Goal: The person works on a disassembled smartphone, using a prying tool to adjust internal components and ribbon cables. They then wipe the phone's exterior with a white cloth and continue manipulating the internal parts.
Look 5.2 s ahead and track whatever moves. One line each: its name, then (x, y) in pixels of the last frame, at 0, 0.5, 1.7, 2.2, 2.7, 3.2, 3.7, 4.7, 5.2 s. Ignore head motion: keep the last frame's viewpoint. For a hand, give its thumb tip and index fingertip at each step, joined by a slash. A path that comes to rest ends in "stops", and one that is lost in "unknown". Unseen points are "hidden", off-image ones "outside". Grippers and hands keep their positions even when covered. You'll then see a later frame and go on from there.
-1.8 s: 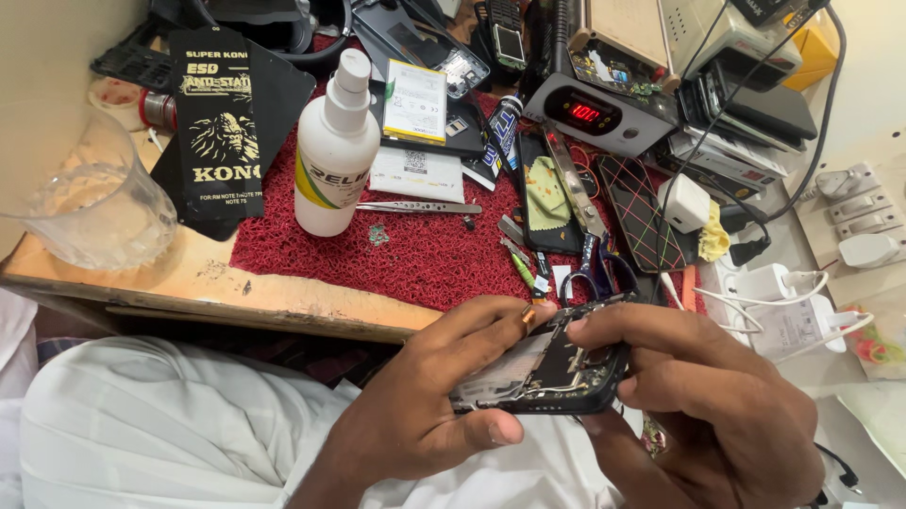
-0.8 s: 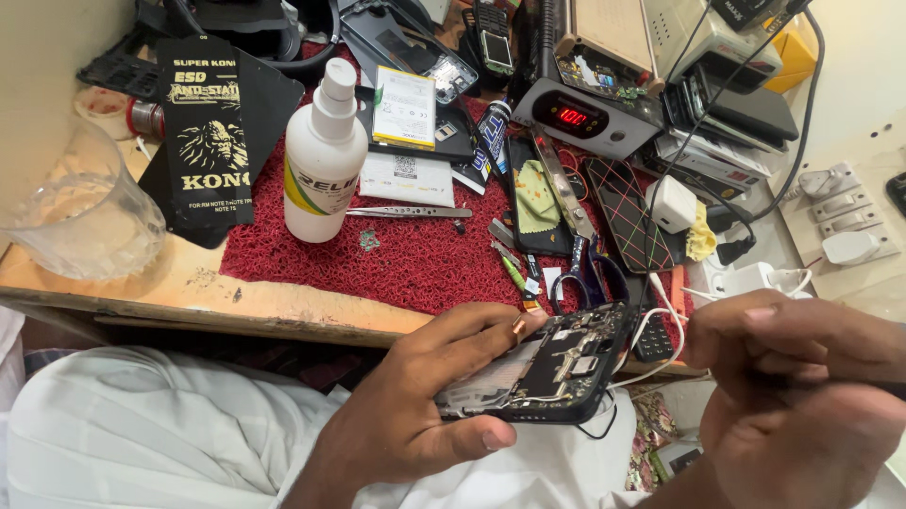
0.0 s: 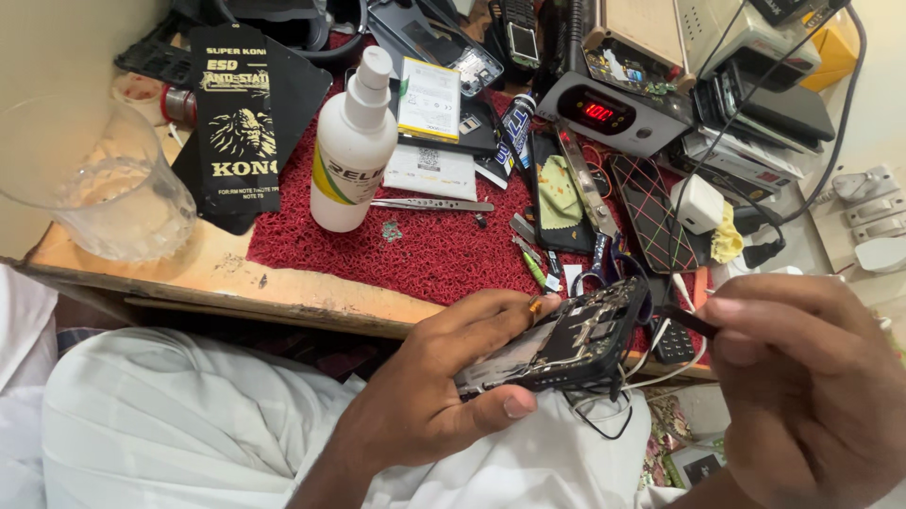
disassembled black smartphone: (555, 344) (477, 280) (480, 255) (449, 241) (449, 243) (453, 236) (437, 232) (441, 223) (453, 222)
thin black prying tool: (687, 320) (547, 345) (535, 408) hidden hidden hidden hidden (477, 280) (517, 268)
left hand: (534, 404)/(539, 310) (431, 287)/(501, 272) (477, 301)/(467, 210) (384, 246)/(469, 210) (379, 237)/(466, 212) (395, 247)/(463, 215) (395, 243)/(443, 211) (382, 227)/(467, 213) (397, 215)/(472, 215)
right hand: (720, 335)/(738, 302) (559, 359)/(556, 338) (558, 330)/(542, 306) (552, 342)/(549, 301) (543, 348)/(541, 327) (505, 302)/(517, 295) (497, 287)/(506, 286) (476, 289)/(482, 293) (525, 279)/(533, 257)

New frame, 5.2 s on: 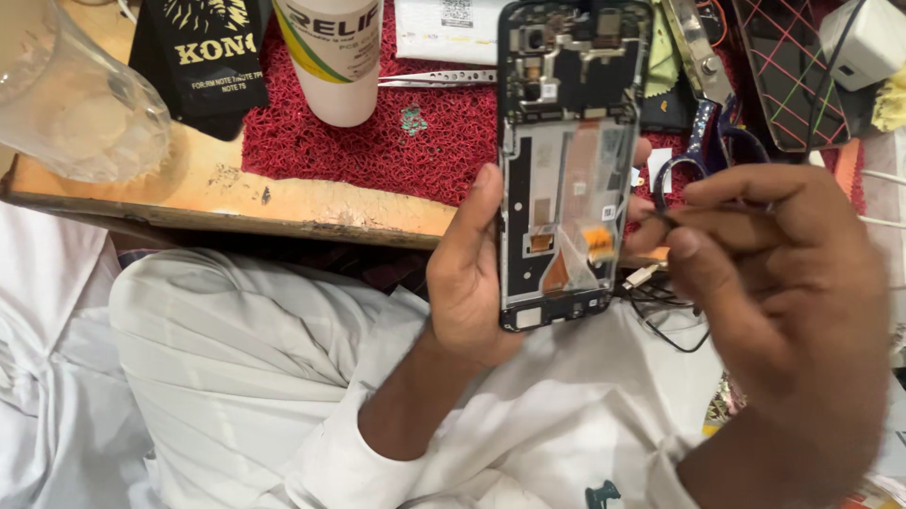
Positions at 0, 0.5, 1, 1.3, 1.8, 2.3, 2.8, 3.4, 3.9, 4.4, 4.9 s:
disassembled black smartphone: (569, 163) (604, 164) (588, 156) (572, 151) (572, 149) (589, 145) (599, 155) (599, 152) (600, 171) (680, 170) (719, 150)
thin black prying tool: (668, 221) (568, 250) (590, 231) (613, 221) (567, 243) (562, 241) (586, 245) (574, 244) (580, 249) hidden hidden
left hand: (486, 161)/(597, 148) (527, 212)/(572, 146) (547, 232)/(564, 143) (578, 265)/(509, 134) (561, 264)/(515, 140) (564, 263)/(535, 135) (590, 251)/(566, 154) (588, 262)/(565, 168) (559, 255)/(579, 149) (633, 241)/(651, 148) (640, 227)/(654, 140)
right hand: (683, 238)/(695, 202) (599, 269)/(589, 243) (627, 254)/(618, 229) (648, 239)/(640, 208) (592, 253)/(603, 230) (574, 239)/(591, 219) (605, 262)/(608, 235) (594, 259)/(596, 233) (594, 257)/(598, 243) (629, 234)/(622, 223) (696, 207)/(678, 179)

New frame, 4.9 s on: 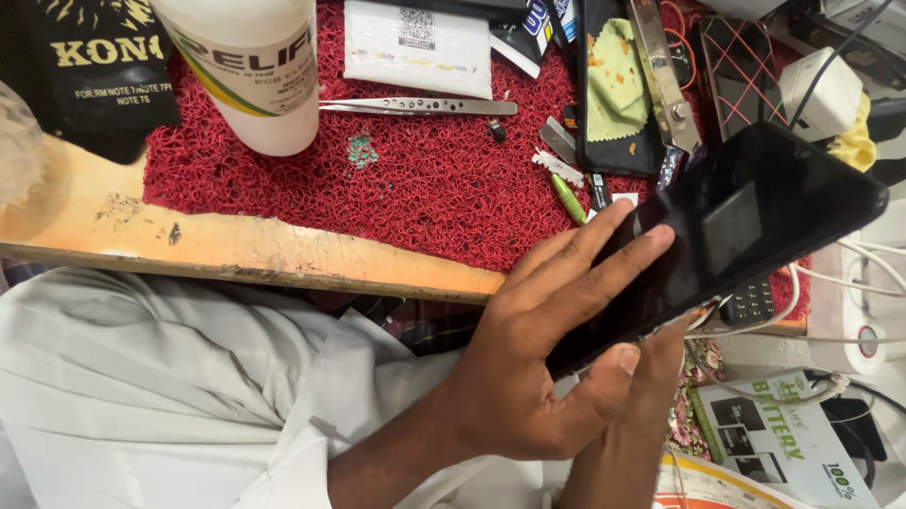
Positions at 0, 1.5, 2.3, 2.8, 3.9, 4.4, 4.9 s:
disassembled black smartphone: (708, 240) (680, 217) (636, 195) (599, 195) (551, 211) (545, 200) (560, 206)
thin black prying tool: hidden hidden (569, 284) (548, 272) hidden (561, 280) (556, 287)
left hand: (617, 358)/(638, 247) (595, 329)/(613, 210) (553, 311)/(572, 195) (523, 271)/(560, 197) (498, 245)/(517, 160) (539, 311)/(506, 181) (540, 290)/(524, 194)
right hand: (673, 288)/(652, 246) (592, 296)/(594, 271) (566, 308)/(580, 282) (574, 293)/(570, 290) (596, 246)/(601, 233) (585, 296)/(589, 266) (570, 300)/(574, 282)

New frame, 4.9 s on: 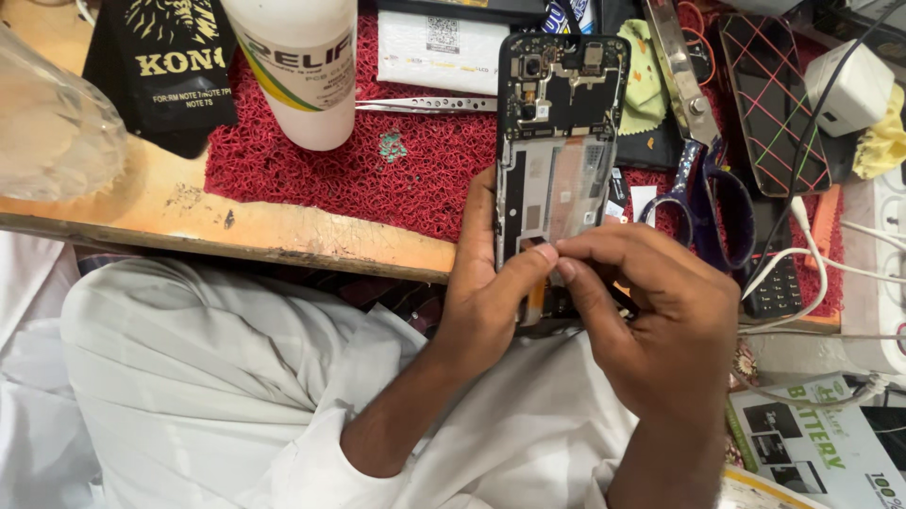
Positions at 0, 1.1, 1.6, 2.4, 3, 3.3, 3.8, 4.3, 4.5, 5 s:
disassembled black smartphone: (558, 177) (584, 177) (594, 182) (586, 184) (590, 189) (582, 177) (576, 170) (583, 174) stops
thin black prying tool: (552, 249) (565, 263) (572, 271) (567, 267) (569, 271) (564, 262) (559, 251) (566, 260) (566, 257) (572, 264)
left hand: (539, 255)/(526, 167) (555, 278)/(540, 185) (565, 282)/(545, 200) (556, 281)/(538, 195) (559, 287)/(543, 204) (553, 280)/(540, 185) (553, 274)/(536, 175) (553, 277)/(542, 180) stops
right hand: (565, 261)/(568, 244) (583, 275)/(575, 281) (583, 271)/(580, 264) (586, 272)/(581, 271) (577, 279)/(577, 265) (576, 268)/(586, 250) (564, 253)/(576, 243) (578, 270)/(587, 253) (572, 262)/(586, 249) (581, 282)/(587, 273)

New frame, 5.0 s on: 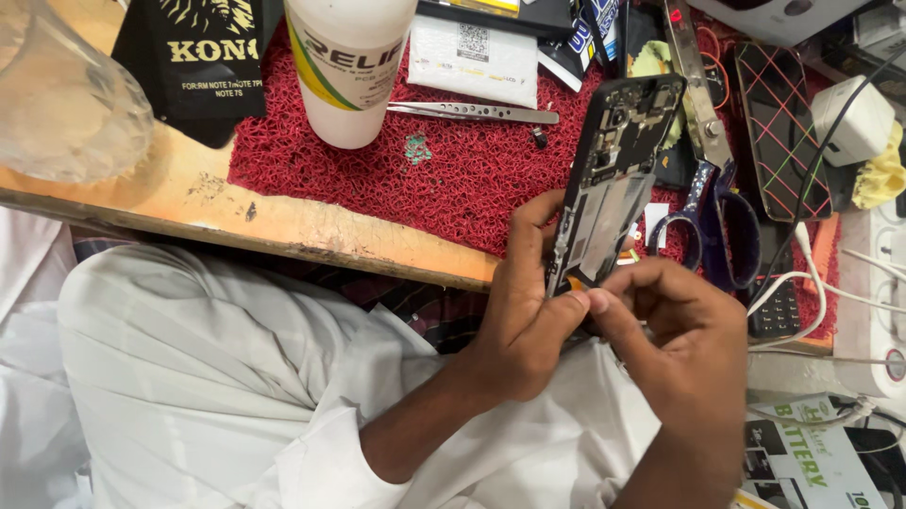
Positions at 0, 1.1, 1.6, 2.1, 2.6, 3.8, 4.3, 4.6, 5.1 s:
disassembled black smartphone: (609, 195) (584, 201) (591, 203) (586, 208) (591, 201) (584, 237) (760, 239) outside outside
thin black prying tool: (585, 280) (599, 285) (578, 270) (573, 270) (576, 267) hidden hidden hidden (633, 237)
left hand: (576, 292)/(568, 193) (530, 243)/(553, 166) (534, 249)/(558, 168) (528, 251)/(557, 171) (539, 260)/(557, 178) (518, 258)/(589, 188) (702, 271)/(662, 147) (793, 135)/(812, 63) (675, 91)/(707, 73)
right hand: (593, 298)/(600, 289) (595, 290)/(609, 257) (602, 286)/(607, 271) (594, 288)/(601, 275) (591, 277)/(600, 270) (759, 320)/(777, 311) (771, 368)/(823, 213) (826, 226)/outside outside

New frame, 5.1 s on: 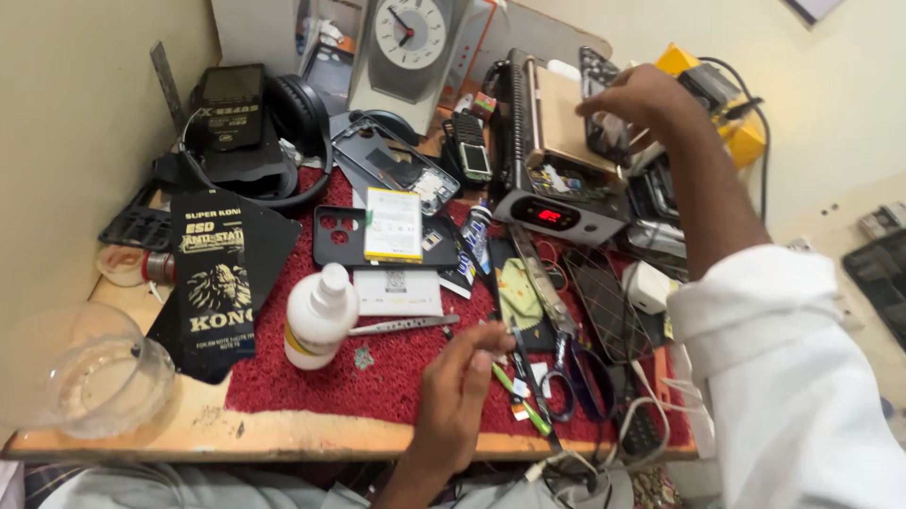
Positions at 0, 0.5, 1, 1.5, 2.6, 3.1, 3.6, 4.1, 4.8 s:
disassembled black smartphone: (604, 106) (578, 86) (573, 95) (573, 100) (573, 115) stops
left hand: (486, 353)/(508, 329) (462, 315)/(478, 307) (461, 313)/(480, 310) (464, 313)/(481, 308) (463, 309)/(485, 307) (468, 328)/(486, 323) (460, 368)/(487, 364) (456, 364)/(485, 369) (471, 370)/(497, 374)
right hand: (563, 112)/(596, 107) (525, 76)/(555, 72) (520, 84)/(551, 82) (521, 90)/(539, 67) unknown

